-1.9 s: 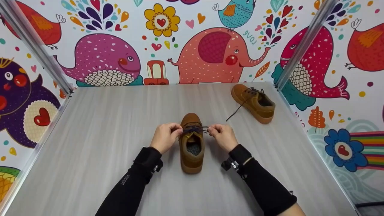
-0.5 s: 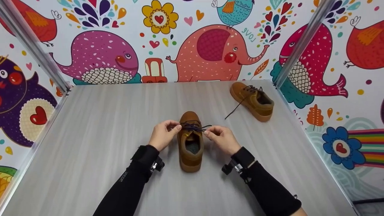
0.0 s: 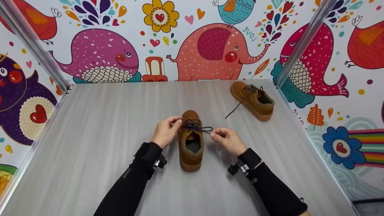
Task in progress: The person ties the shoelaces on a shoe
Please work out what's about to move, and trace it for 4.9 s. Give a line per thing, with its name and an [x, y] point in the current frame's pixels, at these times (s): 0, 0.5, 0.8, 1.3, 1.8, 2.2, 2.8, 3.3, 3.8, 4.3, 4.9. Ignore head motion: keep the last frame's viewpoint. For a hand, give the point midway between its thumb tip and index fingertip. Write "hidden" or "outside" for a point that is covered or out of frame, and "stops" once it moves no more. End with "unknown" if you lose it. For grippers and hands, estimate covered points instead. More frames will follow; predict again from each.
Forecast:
brown lace-up shoe: [191, 141] [191, 141] [191, 141] [190, 141] [191, 141] [191, 140] [188, 134] [172, 109] [159, 97] stops
left hand: [182, 122] [189, 124] [185, 126] [178, 128] [182, 128] [197, 159] [190, 150] [174, 120] [160, 104] [157, 103] [164, 144]
right hand: [211, 138] [206, 131] [211, 127] [211, 130] [211, 128] [209, 140] [208, 141] [208, 141] [208, 141] [208, 141] [258, 111]

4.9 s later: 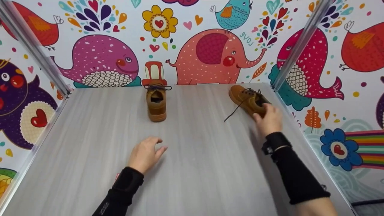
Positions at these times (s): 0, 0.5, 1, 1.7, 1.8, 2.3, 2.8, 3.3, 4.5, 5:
brown lace-up shoe: [250, 103] [249, 104] [236, 112] [198, 149] [195, 152] [194, 153] [194, 153] [193, 158] stops
right hand: [256, 113] [262, 113] [238, 123] [198, 170] [195, 173] [205, 143] [203, 135] [203, 137] [204, 140] [209, 141]

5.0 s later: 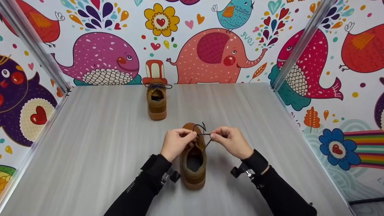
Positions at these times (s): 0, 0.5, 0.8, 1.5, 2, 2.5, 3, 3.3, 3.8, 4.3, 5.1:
left hand: [196, 136] [196, 137] [196, 137] [196, 135] [196, 135] [197, 135] [196, 134] [196, 135] [196, 135] [195, 136] [168, 134]
right hand: [210, 139] [211, 137] [212, 136] [208, 146] [202, 153] [207, 145] [202, 152] [200, 154] [202, 142] [199, 141] [236, 133]

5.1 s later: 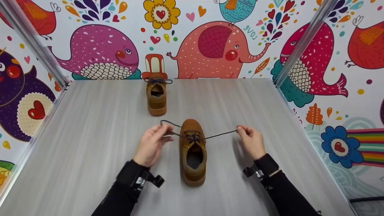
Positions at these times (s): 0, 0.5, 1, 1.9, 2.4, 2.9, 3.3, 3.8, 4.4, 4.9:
left hand: [168, 130] [155, 148] [189, 145] [173, 149] [172, 139] [191, 127] [195, 127] [194, 125] [198, 138] [196, 138]
right hand: [237, 130] [226, 134] [201, 142] [209, 147] [209, 147] [206, 149] [199, 138] [193, 134] [198, 132] [206, 149]

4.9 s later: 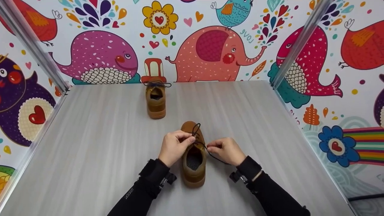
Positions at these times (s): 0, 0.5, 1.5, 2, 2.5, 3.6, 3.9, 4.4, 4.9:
left hand: [195, 140] [193, 141] [193, 145] [194, 146] [194, 146] [190, 139] [184, 139] [191, 140] [190, 133]
right hand: [206, 150] [208, 152] [193, 121] [183, 123] [177, 119] [200, 133] stops

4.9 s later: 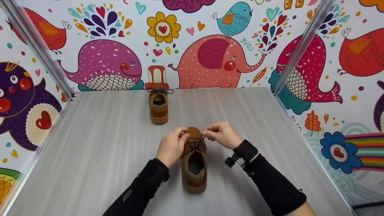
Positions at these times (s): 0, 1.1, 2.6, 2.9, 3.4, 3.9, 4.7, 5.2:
left hand: [191, 138] [201, 142] [197, 142] stops
right hand: [202, 136] [198, 137] [210, 146] [207, 148] [206, 153] [209, 148] [201, 143] [198, 147]

